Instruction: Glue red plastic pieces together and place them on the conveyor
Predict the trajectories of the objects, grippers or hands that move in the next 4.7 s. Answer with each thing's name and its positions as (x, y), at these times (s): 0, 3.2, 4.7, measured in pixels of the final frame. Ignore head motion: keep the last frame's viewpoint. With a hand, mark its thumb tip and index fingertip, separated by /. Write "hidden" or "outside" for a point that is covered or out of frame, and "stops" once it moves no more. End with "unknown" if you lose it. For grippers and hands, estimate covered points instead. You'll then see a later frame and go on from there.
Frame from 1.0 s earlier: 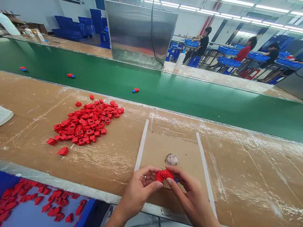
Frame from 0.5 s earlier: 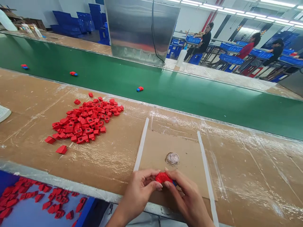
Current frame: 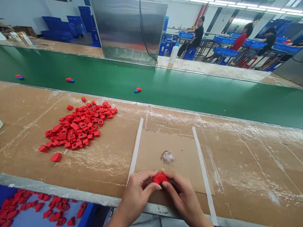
red plastic piece: hidden (136, 156) (153, 173)
red and blue plastic assembly: (138, 90) (180, 97) (176, 157)
left hand: (161, 184)/(164, 176) (140, 159)/(140, 152) (155, 178)/(157, 165)
right hand: (164, 182)/(160, 175) (179, 108)/(179, 108) (179, 156)/(173, 151)

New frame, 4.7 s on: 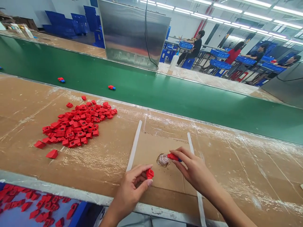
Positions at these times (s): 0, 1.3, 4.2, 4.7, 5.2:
red and blue plastic assembly: (174, 157) (159, 178) hidden hidden hidden
red plastic piece: hidden hidden hidden (149, 178) (154, 183)
red and blue plastic assembly: (112, 88) (112, 88) (143, 90) (193, 128) (182, 162)
right hand: (174, 159)/(169, 153) (159, 181)/(154, 171) (148, 103)/(148, 101) (176, 131)/(173, 128) (177, 158)/(173, 151)

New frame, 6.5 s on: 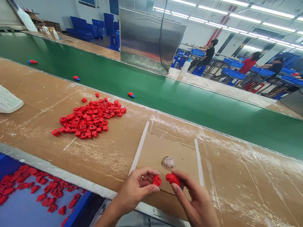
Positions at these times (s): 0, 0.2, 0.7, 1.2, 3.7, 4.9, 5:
red and blue plastic assembly: (173, 179) (167, 179) (167, 181) (164, 183) hidden hidden hidden
red plastic piece: hidden hidden hidden hidden hidden (145, 166) (150, 170)
red and blue plastic assembly: (131, 95) (131, 95) (131, 95) (131, 95) (168, 110) (199, 160) (195, 159)
left hand: (161, 189)/(160, 177) (162, 188)/(161, 178) (163, 188)/(164, 179) (160, 187)/(166, 183) (111, 155)/(116, 148) (146, 170)/(150, 162) (153, 174)/(156, 163)
right hand: (174, 183)/(171, 172) (168, 185)/(165, 174) (166, 185)/(163, 174) (165, 187)/(160, 178) (165, 111)/(167, 111) (192, 163)/(189, 160) (189, 161)/(185, 158)

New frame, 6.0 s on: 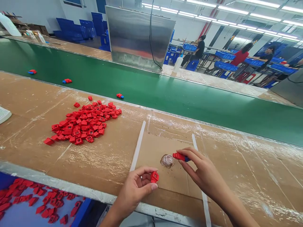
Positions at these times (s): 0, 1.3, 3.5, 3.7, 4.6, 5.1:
red and blue plastic assembly: (180, 156) (163, 180) hidden hidden hidden hidden
red plastic piece: hidden hidden hidden (139, 163) (153, 175) (153, 174)
red and blue plastic assembly: (120, 96) (120, 96) (151, 98) (166, 101) (172, 155) (169, 154)
left hand: (158, 185)/(158, 172) (159, 184)/(160, 178) unknown
right hand: (181, 159)/(176, 154) (163, 184)/(159, 177) (154, 106)/(154, 107) (169, 112)/(167, 111) (179, 160)/(175, 156) (180, 159)/(176, 154)

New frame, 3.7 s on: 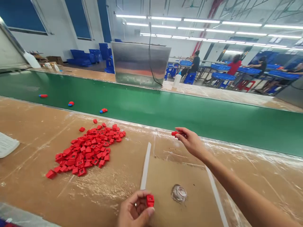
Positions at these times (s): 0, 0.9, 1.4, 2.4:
red plastic piece: (150, 201) (168, 218) (168, 217) (171, 225)
red and blue plastic assembly: (175, 134) (194, 214) (192, 219) outside
left hand: (153, 207)/(150, 195) (173, 226)/(171, 210) outside/(170, 207) outside/(175, 218)
right hand: (176, 134)/(174, 131) (197, 197)/(191, 190) (198, 197)/(192, 189) outside/(177, 213)

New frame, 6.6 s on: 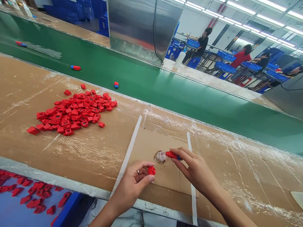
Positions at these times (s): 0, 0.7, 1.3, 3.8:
red and blue plastic assembly: (173, 155) (162, 171) (158, 175) hidden
red and blue plastic assembly: (116, 84) (116, 84) (116, 84) (151, 98)
left hand: (154, 176)/(155, 166) (153, 177)/(155, 167) (153, 178)/(155, 171) (121, 157)/(123, 147)
right hand: (174, 158)/(170, 153) (163, 175)/(159, 167) (158, 177)/(154, 173) (150, 101)/(151, 101)

